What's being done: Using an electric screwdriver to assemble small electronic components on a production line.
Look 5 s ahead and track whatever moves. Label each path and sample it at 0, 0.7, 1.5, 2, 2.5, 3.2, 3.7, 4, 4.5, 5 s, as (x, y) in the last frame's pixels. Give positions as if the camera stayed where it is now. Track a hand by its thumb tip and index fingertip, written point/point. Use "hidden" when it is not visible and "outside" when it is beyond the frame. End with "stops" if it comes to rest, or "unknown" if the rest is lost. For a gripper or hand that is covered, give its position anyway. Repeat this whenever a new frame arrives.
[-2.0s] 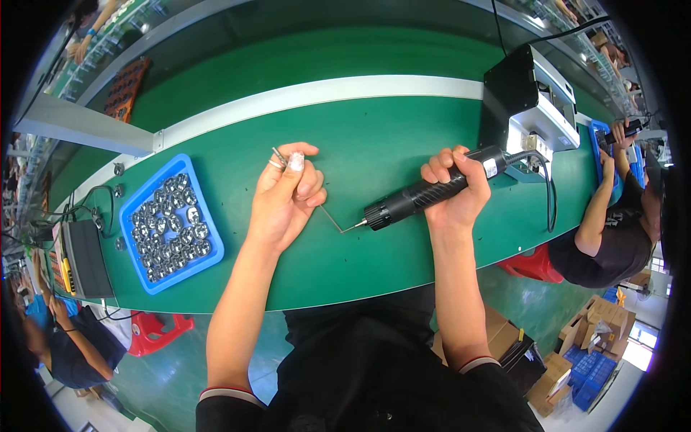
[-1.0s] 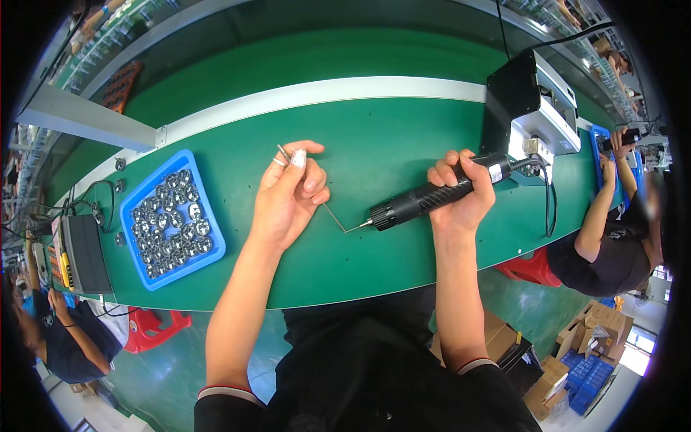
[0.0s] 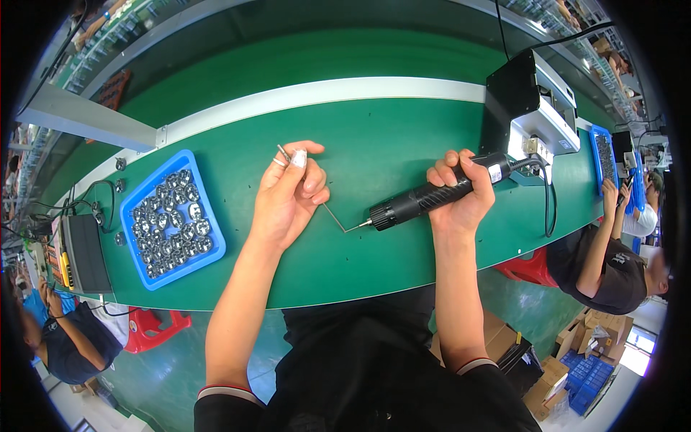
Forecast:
black electric screwdriver: (438, 193) (438, 193) (438, 193) (439, 198) (431, 200) (427, 183) (369, 109) (370, 116) (353, 132) (370, 145)
thin metal rod: (325, 205) (325, 206) (323, 206) (279, 201) (235, 198) (257, 99) (285, 117) hidden hidden hidden
left hand: (299, 152)/(318, 151) (298, 152)/(317, 151) (296, 154)/(315, 152) (282, 181)/(299, 176) (245, 228)/(252, 206) (270, 120)/(281, 109) (296, 130)/(304, 115) (257, 140)/(265, 118) (271, 136)/(279, 119) (275, 142)/(281, 132)
right hand: (467, 160)/(465, 155) (467, 161)/(465, 156) (465, 160)/(465, 159) (484, 176)/(460, 167) (466, 204)/(448, 216) (440, 215)/(438, 177) (368, 152)/(374, 123) (365, 158)/(380, 125) (361, 149)/(377, 123) (388, 168)/(400, 144)

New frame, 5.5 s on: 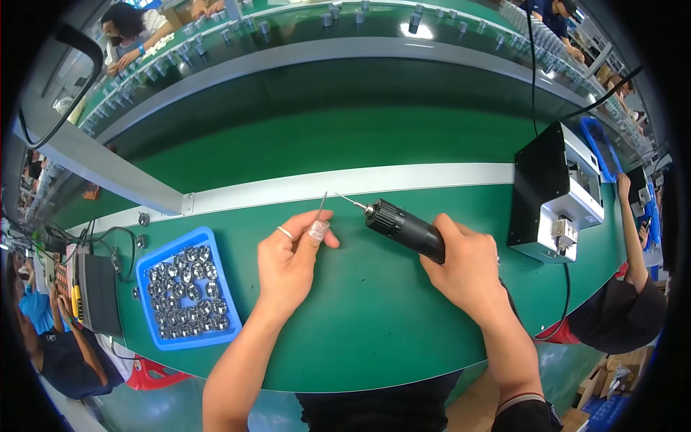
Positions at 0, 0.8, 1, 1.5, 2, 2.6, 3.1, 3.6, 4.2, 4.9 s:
black electric screwdriver: (416, 234) (412, 237) (413, 237) (412, 237) (399, 237) (412, 236) (409, 239) (410, 237) stops
right hand: (432, 254)/(442, 238) (429, 255)/(441, 242) (431, 256)/(442, 241) (429, 255)/(440, 241) (418, 259)/(429, 236) (429, 257)/(441, 241) (426, 261)/(438, 242) (428, 258)/(438, 243) stops

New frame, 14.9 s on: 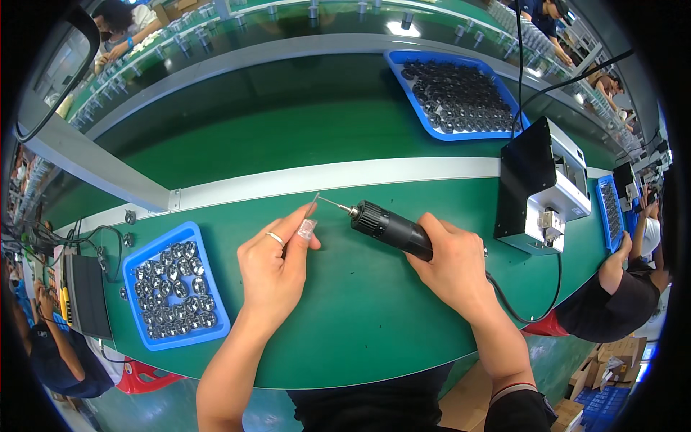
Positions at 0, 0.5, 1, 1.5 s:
black electric screwdriver: (402, 232) (403, 233) (409, 223) (389, 210)
thin metal rod: (310, 211) (310, 212) (311, 213) (472, 279)
right hand: (416, 250)/(428, 238) (416, 250)/(428, 238) (412, 241)/(429, 227) (395, 230)/(410, 212)

